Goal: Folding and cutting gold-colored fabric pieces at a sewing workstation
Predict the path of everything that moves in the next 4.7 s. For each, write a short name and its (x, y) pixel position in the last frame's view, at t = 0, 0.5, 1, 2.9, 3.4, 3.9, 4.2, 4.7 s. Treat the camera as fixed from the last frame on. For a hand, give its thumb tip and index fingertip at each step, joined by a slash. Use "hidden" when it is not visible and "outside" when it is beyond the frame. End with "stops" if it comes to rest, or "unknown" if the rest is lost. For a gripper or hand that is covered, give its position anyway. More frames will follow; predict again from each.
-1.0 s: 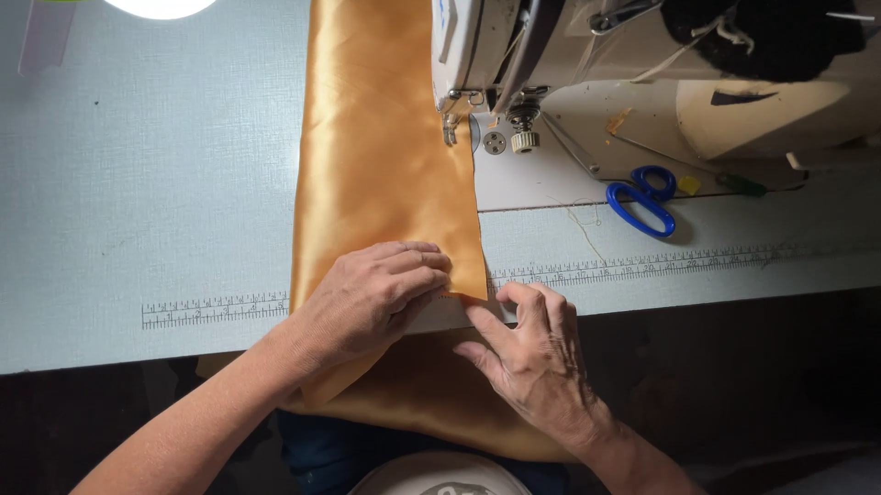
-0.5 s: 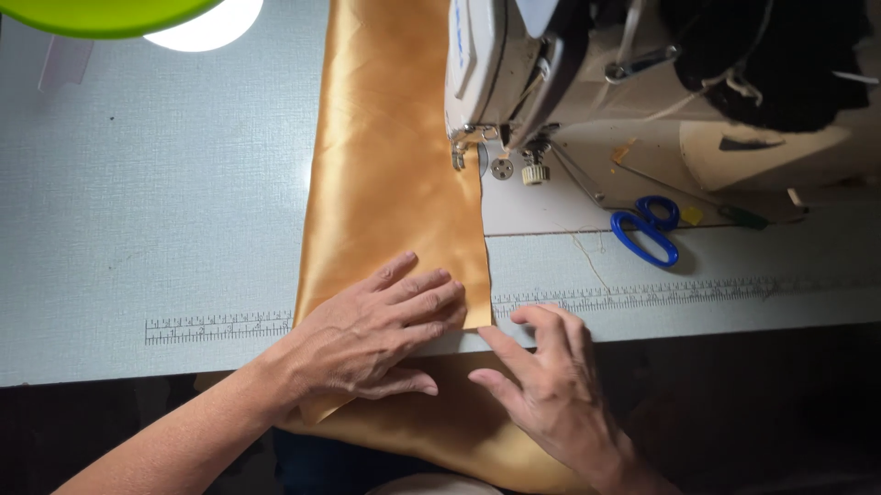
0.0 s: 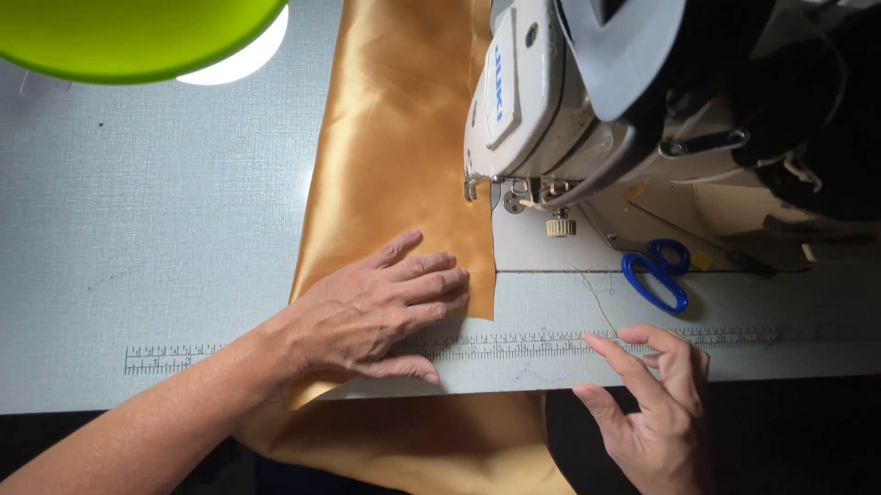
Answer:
gold satin fabric sleeve: (399, 165) (394, 124) (388, 114) (369, 87) (265, 192) (211, 215) (200, 228) (213, 233)
blue-handled scissors: (637, 261) (637, 261) (637, 261) (637, 261) (637, 261) (628, 271) (604, 305) (503, 380)
left hand: (442, 382)/(454, 305) (439, 312)/(456, 239) (439, 279)/(459, 213) (451, 155)/(457, 97) (387, 247)/(361, 186) (370, 284)/(397, 250) (353, 279)/(372, 273) (363, 276)/(369, 286)
right hand: (581, 389)/(590, 340) (637, 384)/(651, 341) (727, 292)/(779, 269) unknown

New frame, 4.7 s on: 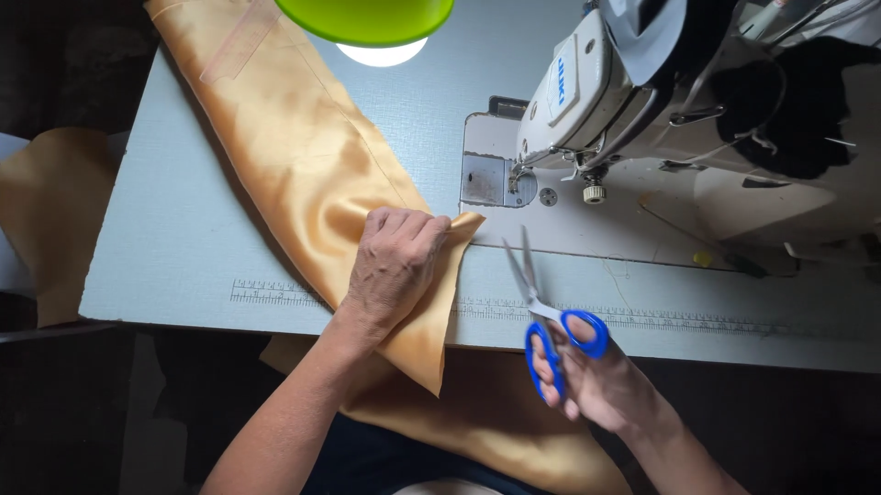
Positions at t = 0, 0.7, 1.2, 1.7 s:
gold satin fabric sleeve: (335, 176) (370, 349) (293, 375) (291, 363)
blue-handled scissors: (544, 313) (603, 293) (637, 276) (652, 276)
left hand: (437, 223)/(441, 231) (400, 264)/(397, 215) (367, 375)/(322, 311) (373, 387)/(316, 316)
right hand: (572, 318)/(540, 348) (596, 315)/(596, 316) (631, 300)/(631, 300) (642, 295)/(646, 297)

